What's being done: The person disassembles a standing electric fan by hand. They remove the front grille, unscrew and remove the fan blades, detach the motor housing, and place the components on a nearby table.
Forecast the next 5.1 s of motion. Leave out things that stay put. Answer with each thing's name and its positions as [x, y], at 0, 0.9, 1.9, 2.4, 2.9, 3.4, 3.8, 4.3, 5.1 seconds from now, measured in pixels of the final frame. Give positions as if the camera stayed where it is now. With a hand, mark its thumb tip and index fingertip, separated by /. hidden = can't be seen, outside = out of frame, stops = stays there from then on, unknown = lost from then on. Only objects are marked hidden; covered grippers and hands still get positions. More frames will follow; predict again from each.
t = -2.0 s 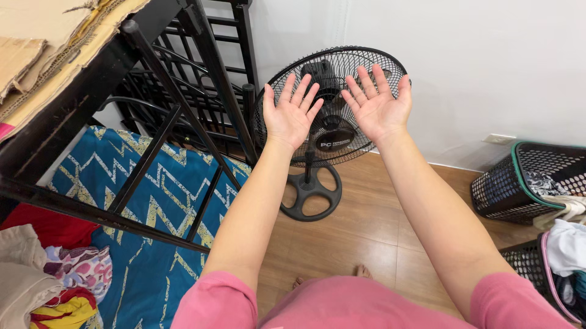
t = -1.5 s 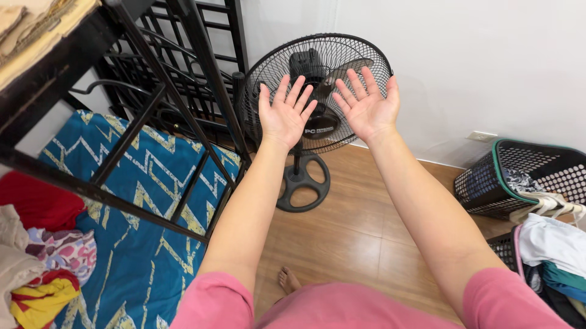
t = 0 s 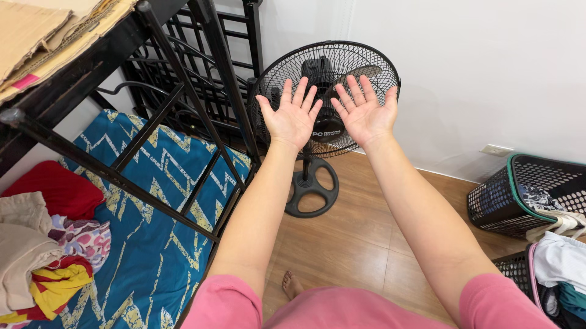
left hand: [255, 95]/[290, 77] [318, 139]/[317, 93] [250, 83]/[290, 68] [313, 70]/[306, 51] [313, 83]/[301, 61] [245, 98]/[259, 96] [231, 120]/[254, 113] [248, 110]/[257, 123] [251, 108]/[252, 123]
right hand: [398, 87]/[361, 75] [331, 124]/[333, 96] [390, 79]/[356, 72] [325, 57]/[325, 45] [321, 66]/[329, 49] [320, 63]/[328, 46] [321, 62]/[329, 45] [322, 65]/[330, 47] [322, 65]/[331, 51]

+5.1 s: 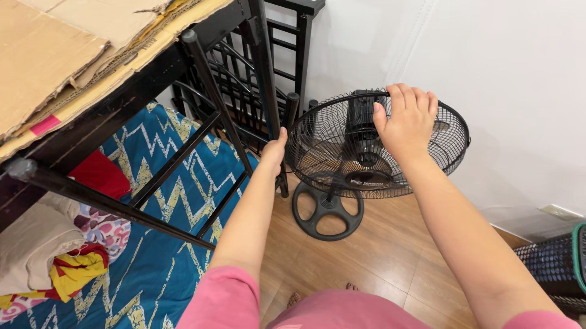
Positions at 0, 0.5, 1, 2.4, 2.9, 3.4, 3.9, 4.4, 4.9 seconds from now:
black wire front fan grille: [374, 154] [370, 153] [372, 152] [364, 146] [363, 146] [362, 143] [363, 144] [357, 145] [355, 144]
black standing fan: [360, 146] [357, 145] [357, 143] [381, 140] [382, 139] [381, 136] [383, 136] [372, 134] [376, 129]
left hand: [285, 127]/[282, 140] [282, 130]/[286, 129] [280, 121]/[289, 124] [419, 103]/[401, 86] [418, 102]/[401, 87] [413, 96]/[400, 83] [414, 96]/[401, 83] [413, 94]/[413, 75] [432, 100]/[419, 77]
right hand: [377, 105]/[391, 91] [375, 106]/[388, 88] [372, 105]/[385, 88] [453, 130]/[442, 136] [454, 135]/[444, 135] [457, 131]/[444, 141] [460, 135]/[448, 139] [412, 174]/[397, 176] [393, 183]/[386, 182]

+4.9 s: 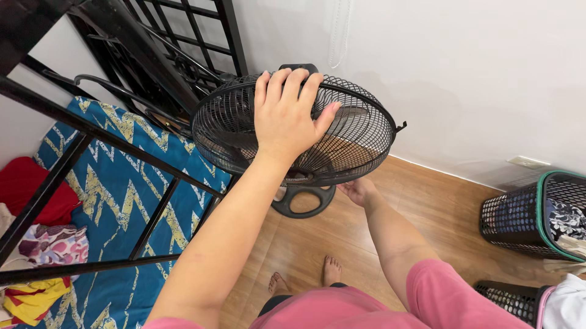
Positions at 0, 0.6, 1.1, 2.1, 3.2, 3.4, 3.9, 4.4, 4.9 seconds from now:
black wire front fan grille: [293, 139] [293, 141] [298, 142] [319, 141] [329, 140] [333, 140] [337, 138] [327, 144] [312, 147]
left hand: [337, 101]/[318, 75] [336, 102]/[317, 77] [340, 105]/[322, 80] [209, 155]/[213, 150] [246, 173]/[274, 159] [257, 160]/[277, 150] [263, 161]/[277, 155] [228, 161]/[242, 147] [213, 157]/[227, 145]
right hand: [348, 169]/[342, 168] [347, 167]/[341, 167] [342, 167]/[337, 167] [366, 167]/[344, 162] [373, 161]/[350, 159] [375, 161]/[352, 158] [376, 158]/[352, 157] [379, 164]/[359, 162] [406, 149]/[389, 145]

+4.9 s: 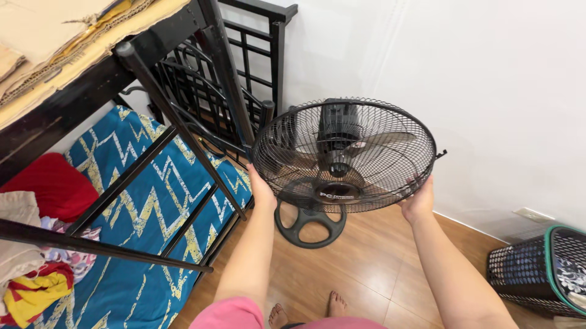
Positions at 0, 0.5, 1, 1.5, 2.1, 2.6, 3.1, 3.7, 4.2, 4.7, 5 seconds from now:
black wire front fan grille: [342, 164] [343, 160] [347, 153] [341, 27] outside outside outside outside outside outside outside
left hand: [247, 165]/[259, 156] [237, 159]/[253, 154] [232, 147]/[250, 147] [87, 85]/[149, 78] outside outside outside outside outside outside outside
right hand: [433, 174]/[414, 170] [440, 178]/[420, 181] [460, 175]/[432, 181] [582, 37]/[524, 43] outside [88, 36]/[70, 44] outside outside outside outside outside

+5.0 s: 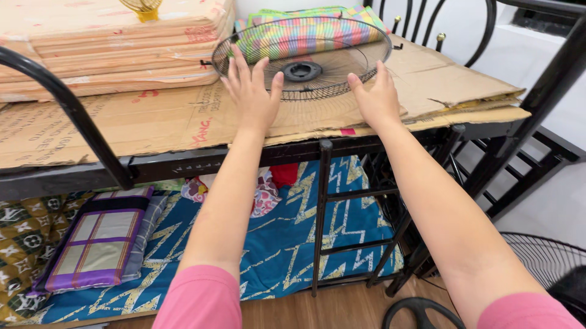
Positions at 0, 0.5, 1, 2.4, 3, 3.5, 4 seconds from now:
black standing fan: [549, 285] [549, 285] [549, 285] [582, 288] stops
left hand: [282, 75]/[266, 60] [417, 143]/[425, 134] [547, 240]/[559, 204] [483, 254]/[488, 232] [483, 255]/[489, 234] [480, 256]/[485, 234] [479, 256]/[483, 235]
right hand: [350, 76]/[382, 59] [425, 152]/[420, 149] outside [551, 323]/outside [559, 327]/[544, 328] [546, 322]/outside [543, 321]/outside

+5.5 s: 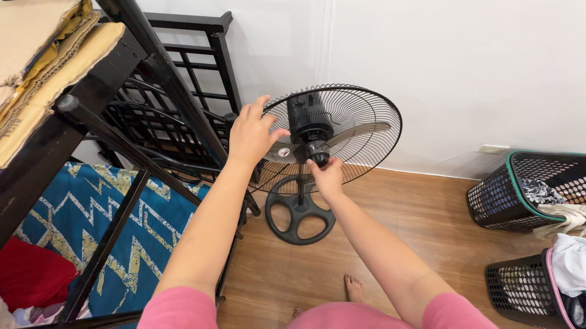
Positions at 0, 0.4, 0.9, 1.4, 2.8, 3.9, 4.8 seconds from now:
left hand: [287, 135]/[273, 122] [292, 128]/[279, 119] [291, 123]/[279, 120] [295, 124]/[283, 123] [288, 121]/[277, 115] stops
right hand: [308, 163]/[327, 161] [318, 154]/[321, 161] [318, 155]/[330, 158] [324, 150]/[338, 152] [329, 164]/[337, 156] [326, 155]/[332, 155] [318, 155]/[336, 150]

